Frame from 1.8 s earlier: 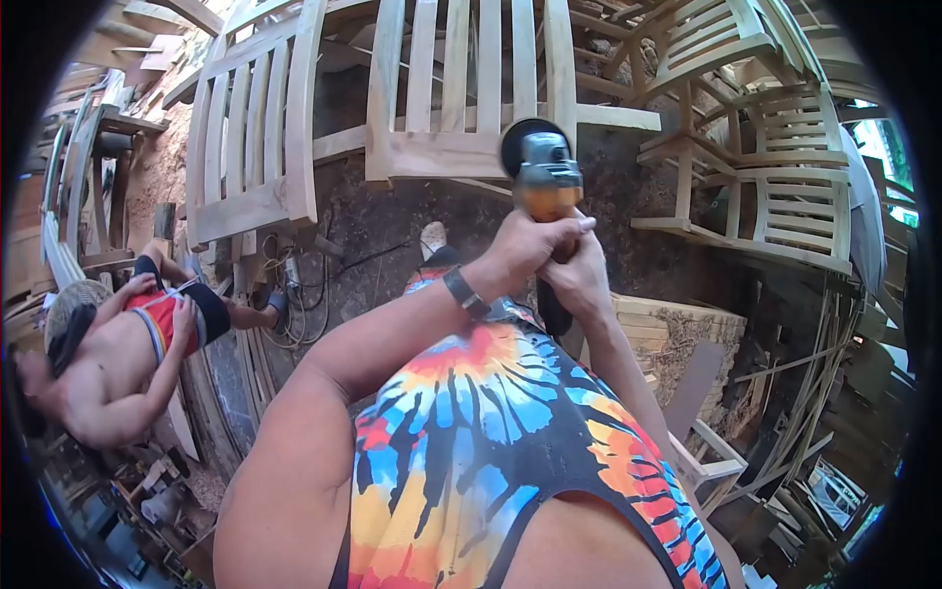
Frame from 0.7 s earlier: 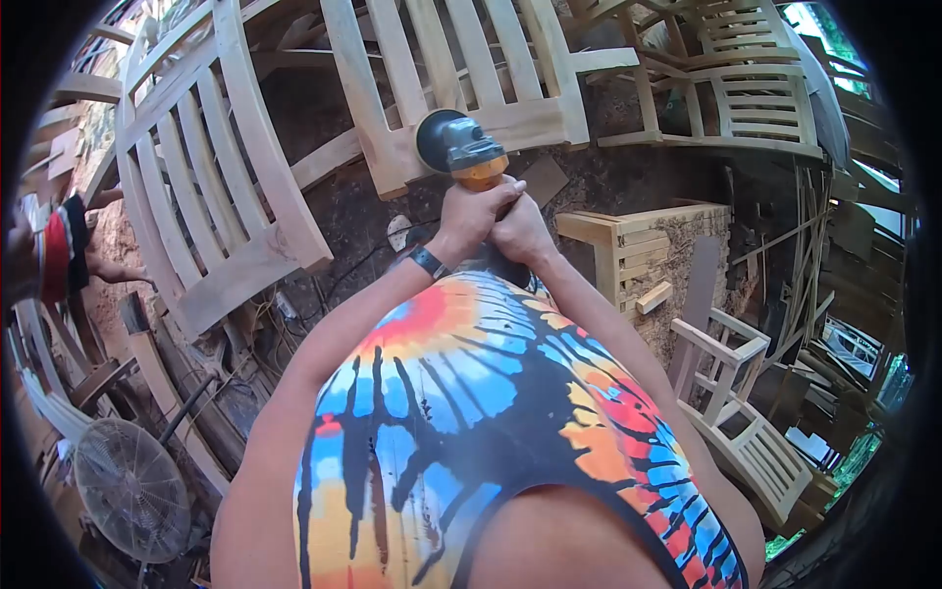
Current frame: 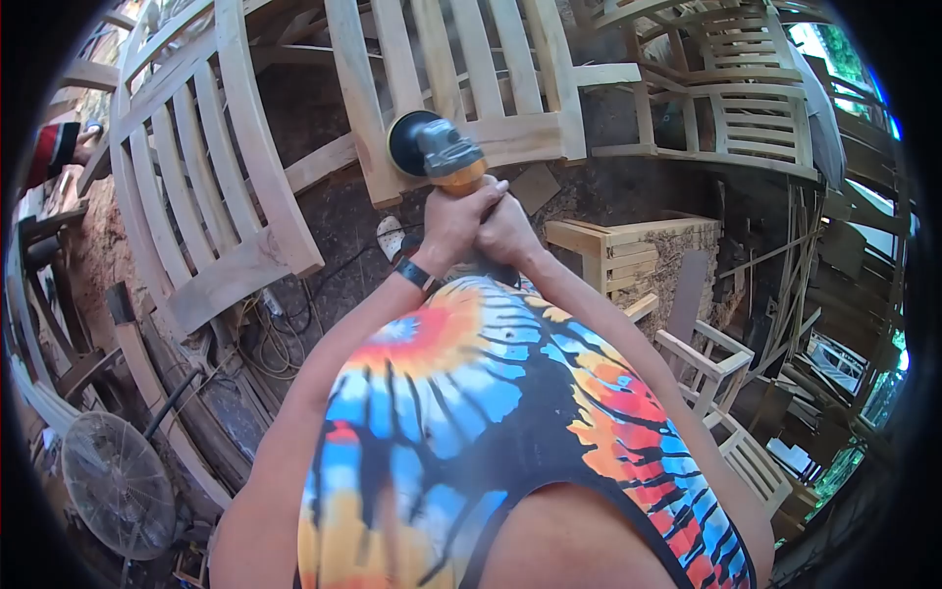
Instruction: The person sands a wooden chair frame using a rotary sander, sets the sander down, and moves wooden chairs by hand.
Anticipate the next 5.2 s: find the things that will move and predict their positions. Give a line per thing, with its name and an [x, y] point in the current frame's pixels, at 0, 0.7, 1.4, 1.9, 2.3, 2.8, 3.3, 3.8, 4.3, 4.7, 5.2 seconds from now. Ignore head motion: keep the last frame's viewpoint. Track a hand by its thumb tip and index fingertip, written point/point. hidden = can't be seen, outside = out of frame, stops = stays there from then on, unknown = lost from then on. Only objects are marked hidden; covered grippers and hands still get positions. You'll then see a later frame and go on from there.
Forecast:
orange and grey rotary sander: [455, 165] [506, 152] [541, 158] [457, 164] [537, 158] [481, 164] [459, 167] [482, 170] [481, 183] [475, 184] [473, 185]
left hand: [501, 183]/[490, 188] [545, 181]/[542, 180] [571, 192]/[572, 189] [501, 189]/[491, 187] [565, 186]/[566, 186] [519, 188]/[513, 186] [505, 189]/[498, 191] [521, 197]/[512, 197] [519, 210]/[509, 211] stops
right hand: [459, 217]/[462, 188] [504, 203]/[513, 179] [531, 206]/[540, 185] [462, 217]/[467, 191] [525, 206]/[534, 183] [478, 213]/[486, 190] [461, 220]/[468, 192] [475, 224]/[485, 201] [475, 236]/[485, 209] stops

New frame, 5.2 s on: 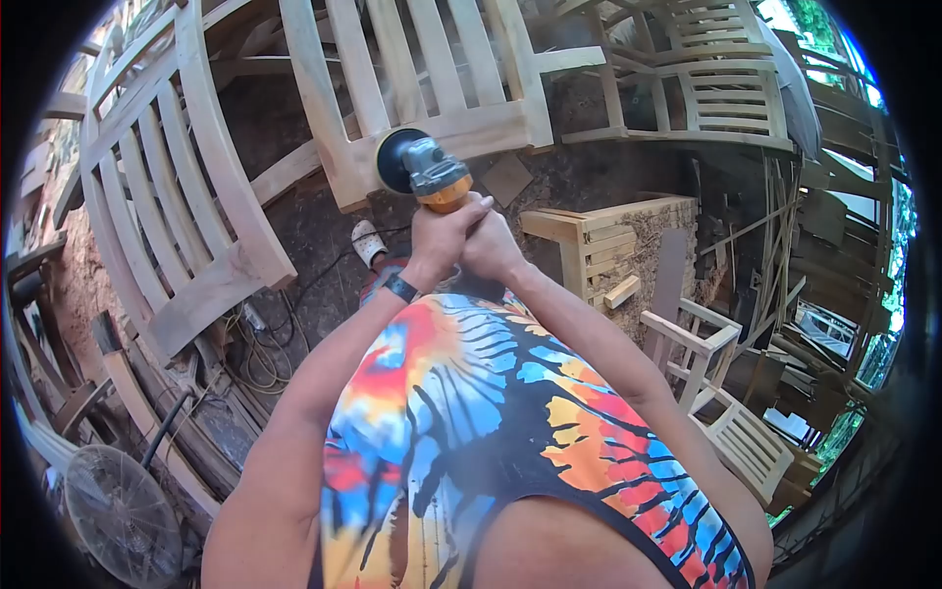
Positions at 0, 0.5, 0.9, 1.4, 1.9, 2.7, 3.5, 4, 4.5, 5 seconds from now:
orange and grey rotary sander: [439, 181] [461, 166] [443, 175] [420, 168] [503, 151] [521, 148] [521, 165] [456, 187] [431, 195] [428, 193]
left hand: [483, 201]/[474, 202] [500, 190]/[495, 188] [484, 199]/[475, 201] [469, 187]/[460, 190] [536, 182]/[534, 181] [552, 183]/[551, 181] [550, 199]/[548, 200] [495, 218]/[487, 214] [479, 218]/[469, 215] [469, 219]/[460, 215]
right hand: [447, 236]/[451, 207] [461, 219]/[467, 193] [442, 228]/[448, 203] [424, 222]/[428, 196] [490, 197]/[502, 177] [511, 202]/[519, 189] [506, 218]/[519, 203] [446, 240]/[458, 215] [434, 246]/[443, 221] [424, 247]/[435, 222]

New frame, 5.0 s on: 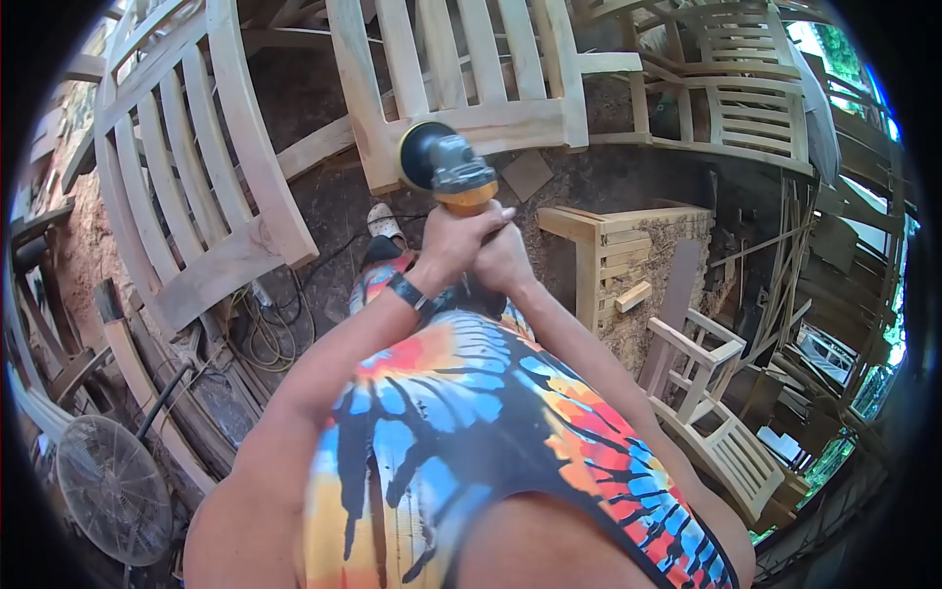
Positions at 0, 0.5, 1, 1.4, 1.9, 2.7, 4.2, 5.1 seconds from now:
orange and grey rotary sander: [464, 183] [560, 168] [464, 169] [529, 152] [498, 151] [504, 155] [464, 142] [518, 151]
left hand: [504, 213]/[493, 207] [590, 203]/[588, 203] [506, 199]/[497, 198] [562, 188]/[558, 187] [533, 185]/[526, 185] [543, 190]/[537, 185] [510, 168]/[497, 168] [555, 187]/[546, 184]
right hand: [456, 237]/[467, 212] [545, 212]/[551, 204] [464, 223]/[468, 202] [515, 199]/[527, 176] [488, 202]/[497, 181] [501, 211]/[506, 190] [467, 198]/[472, 173] [504, 202]/[515, 181]

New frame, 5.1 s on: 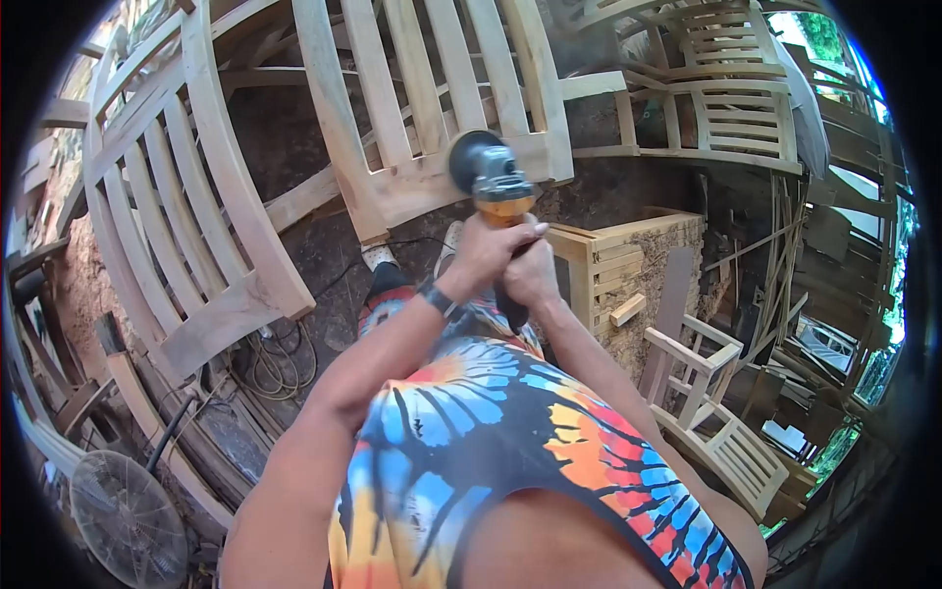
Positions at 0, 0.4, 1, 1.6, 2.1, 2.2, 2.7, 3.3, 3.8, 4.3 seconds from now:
orange and grey rotary sander: [502, 193] [458, 193] [585, 184] [589, 178] [583, 181] [573, 180] [582, 179] [587, 176] [557, 169] [582, 171]
left hand: [540, 229]/[531, 224] [502, 215]/[495, 211] [617, 219]/[612, 218] [618, 212]/[613, 212] [612, 215]/[608, 212] [608, 213]/[606, 209] [613, 214]/[610, 209] [620, 208]/[616, 204] [598, 198]/[594, 194] [619, 203]/[613, 199]
right hand: [491, 246]/[501, 223] [464, 246]/[468, 213] [572, 229]/[584, 207] [574, 223]/[586, 207] [569, 225]/[581, 202] [566, 223]/[580, 199] [569, 224]/[579, 200] [577, 218]/[584, 200] [560, 214]/[568, 192] [581, 218]/[588, 195]

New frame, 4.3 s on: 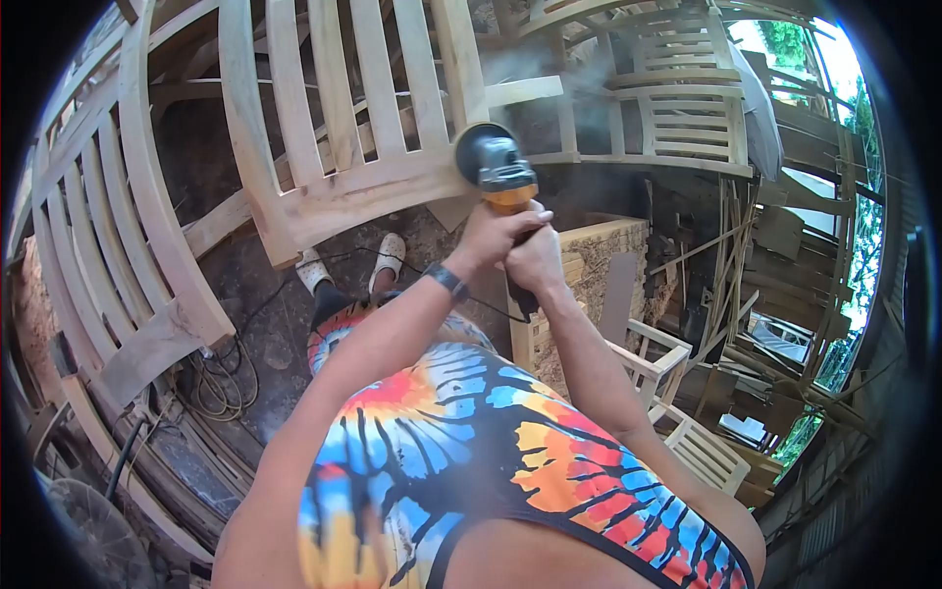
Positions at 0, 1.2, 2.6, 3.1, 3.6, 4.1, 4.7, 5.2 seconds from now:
orange and grey rotary sander: [505, 183] [502, 201] [537, 203] [500, 207] [503, 210] [481, 215] [539, 211] [526, 184]
left hand: [544, 215]/[539, 211] [540, 233]/[535, 225] [565, 241]/[559, 233] [538, 237]/[534, 229] [540, 243]/[535, 234] [516, 248]/[513, 239] [569, 248]/[564, 240] [564, 212]/[557, 204]
right hand: [503, 233]/[512, 207] [498, 249]/[510, 223] [524, 250]/[535, 232] [498, 253]/[510, 227] [499, 260]/[509, 233] [479, 264]/[490, 237] [527, 256]/[538, 232] [522, 233]/[530, 205]

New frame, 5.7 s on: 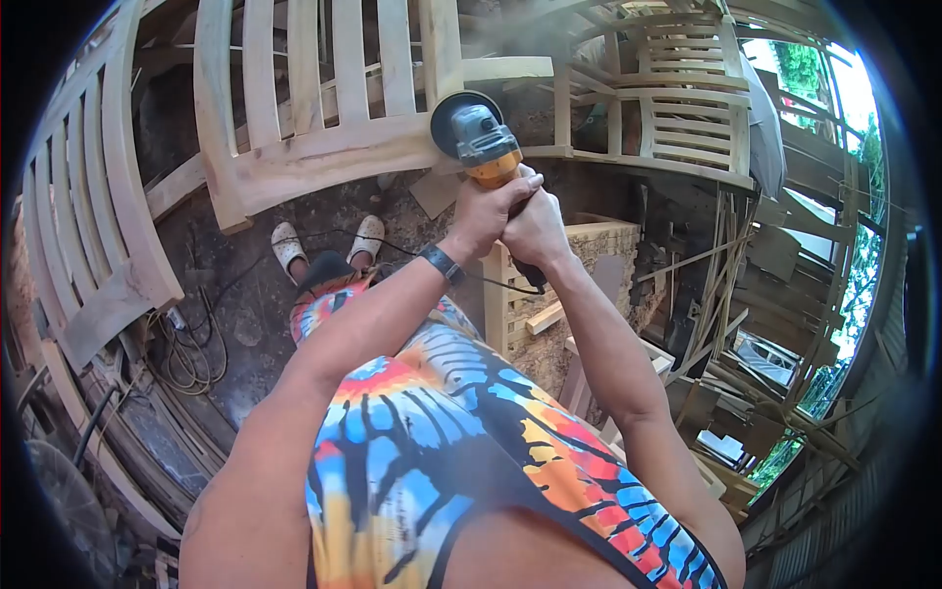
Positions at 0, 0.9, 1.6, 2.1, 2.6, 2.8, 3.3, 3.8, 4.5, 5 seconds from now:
orange and grey rotary sander: [489, 155] [477, 158] [385, 195] [466, 182] [444, 180] [443, 185] [398, 184] [508, 166] [396, 164] [461, 157]
left hand: [534, 181]/[527, 172] [527, 171]/[523, 167] [431, 215]/[429, 205] [500, 218]/[497, 213] [478, 217]/[476, 212] [480, 224]/[479, 218] [437, 217]/[437, 209] [535, 206]/[532, 204] [436, 198]/[436, 193] [494, 195]/[496, 192]
right hand: [492, 208]/[499, 178] [489, 206]/[494, 170] [406, 251]/[411, 227] [454, 233]/[469, 207] [439, 234]/[451, 205] [441, 237]/[452, 212] [403, 239]/[412, 217] [484, 214]/[502, 194] [401, 227]/[410, 217] [451, 216]/[464, 200]

